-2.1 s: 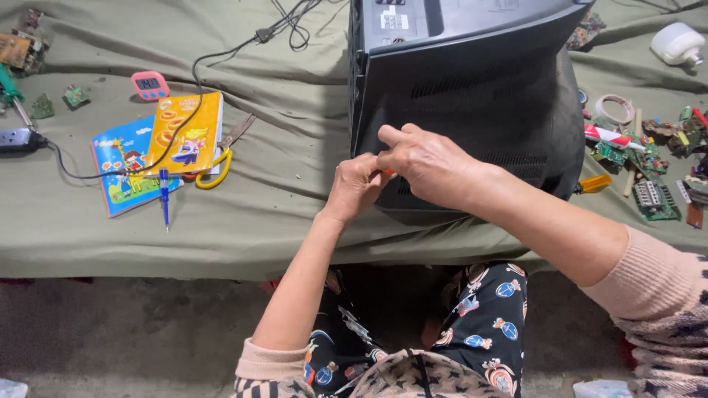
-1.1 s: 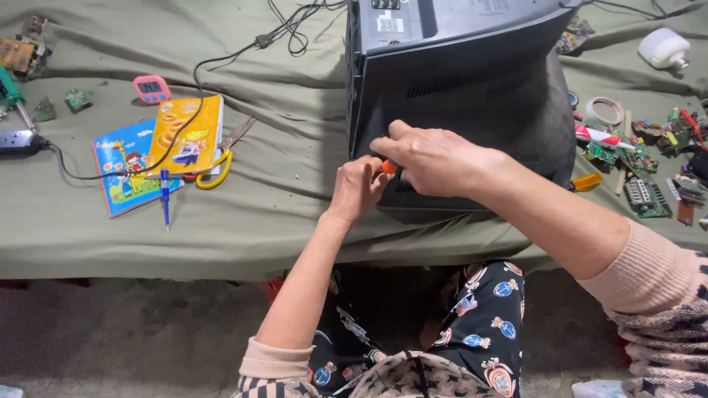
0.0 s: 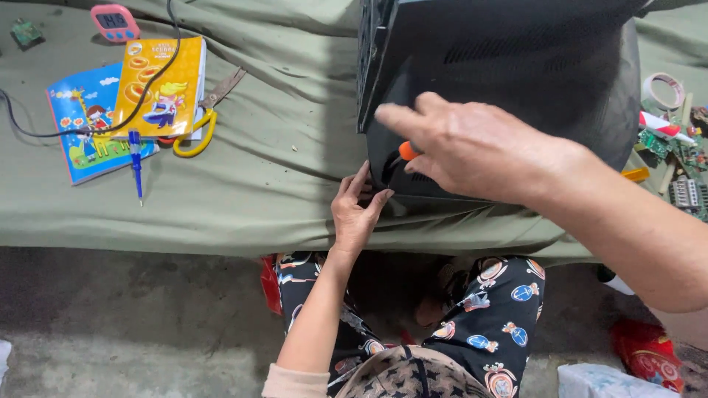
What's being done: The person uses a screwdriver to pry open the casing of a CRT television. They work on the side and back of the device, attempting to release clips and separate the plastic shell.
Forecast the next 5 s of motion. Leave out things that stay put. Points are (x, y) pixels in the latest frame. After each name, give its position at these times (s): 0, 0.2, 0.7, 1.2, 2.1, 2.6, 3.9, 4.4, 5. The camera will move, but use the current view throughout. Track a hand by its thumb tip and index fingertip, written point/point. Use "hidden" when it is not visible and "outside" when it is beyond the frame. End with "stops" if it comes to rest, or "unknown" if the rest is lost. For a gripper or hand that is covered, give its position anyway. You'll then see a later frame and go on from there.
orange and blue screwdriver: (408, 150) (411, 149) (397, 159) (414, 148) (412, 146) (418, 142) (418, 137) (426, 128) (413, 140)
left hand: (389, 194)/(368, 165) (388, 194)/(368, 164) (388, 194)/(367, 163) (388, 190)/(358, 157) (412, 151)/(411, 158) (425, 153)/(424, 150) (436, 150)/(420, 149) (433, 154)/(420, 148) (441, 151)/(413, 150)
right hand: (419, 162)/(395, 117) (431, 143)/(448, 147) (422, 150)/(422, 150) (425, 150)/(440, 142) (424, 138)/(442, 114) (426, 147)/(425, 132) (426, 143)/(426, 129) (427, 138)/(432, 127) (427, 140)/(413, 129)

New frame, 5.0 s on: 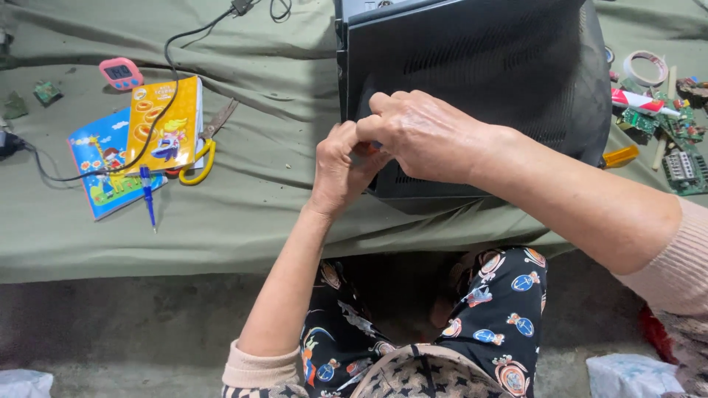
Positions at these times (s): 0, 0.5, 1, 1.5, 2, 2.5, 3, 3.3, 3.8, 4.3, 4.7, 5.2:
orange and blue screwdriver: (376, 144) (384, 130) (385, 132) (382, 142) (376, 138) (377, 140) (379, 133) (374, 146) (378, 140) (377, 143) (376, 137) (377, 147)
left hand: (401, 150)/(378, 152) (398, 153)/(396, 147) (400, 146)/(392, 143) (398, 149)/(383, 150) (399, 144)/(383, 152) (394, 149)/(389, 151) (392, 139)/(382, 156) (391, 140)/(383, 154) (390, 140)/(393, 142) (392, 141)/(378, 147) (389, 138)/(388, 146) (390, 145)/(378, 157)
right hand: (388, 143)/(374, 134) (387, 131)/(397, 127) (390, 134)/(396, 126) (388, 136)/(400, 129) (383, 136)/(388, 131) (382, 139)/(388, 138) (379, 137)/(388, 132) (384, 141)/(386, 130) (387, 131)/(403, 120) (389, 140)/(392, 127) (387, 129)/(404, 120) (389, 146)/(391, 132)

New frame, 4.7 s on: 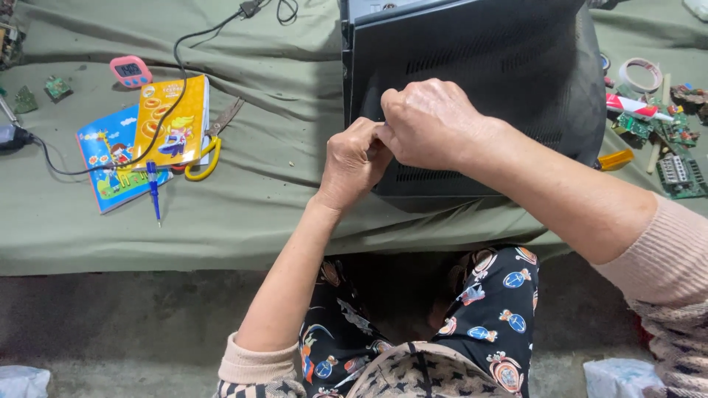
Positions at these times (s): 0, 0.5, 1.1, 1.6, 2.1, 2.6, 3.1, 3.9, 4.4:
orange and blue screwdriver: (378, 137) (379, 147) (386, 144) (373, 142) (379, 141) (382, 140) (394, 153) (529, 272) (522, 293)
left hand: (391, 139)/(391, 146) (392, 145)/(380, 157) (396, 155)/(387, 157) (387, 149)/(383, 153) (390, 146)/(383, 152) (392, 150)/(396, 149) (349, 189)/(353, 173) (384, 232)/(371, 192) (369, 224)/(372, 195)
right hand: (389, 130)/(407, 121) (391, 146)/(393, 133) (402, 142)/(400, 129) (380, 127)/(402, 123) (392, 144)/(392, 129) (388, 131)/(405, 120) (406, 150)/(411, 132) (567, 285)/(569, 260) (561, 312)/(560, 287)

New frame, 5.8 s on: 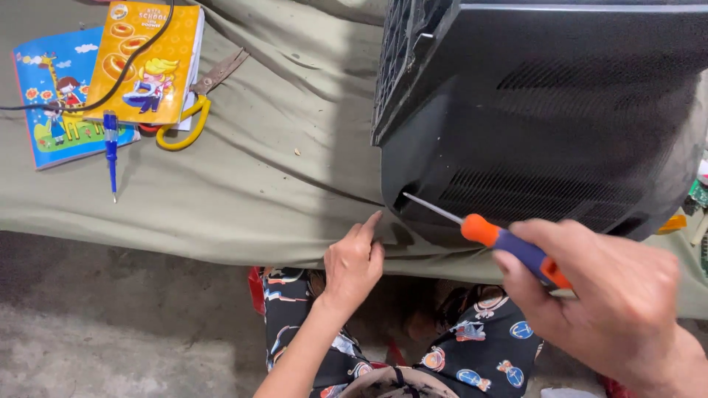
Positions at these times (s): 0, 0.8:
orange and blue screwdriver: (481, 231) (449, 205)
right hand: (512, 251)/(525, 230) (471, 201)/(484, 194)

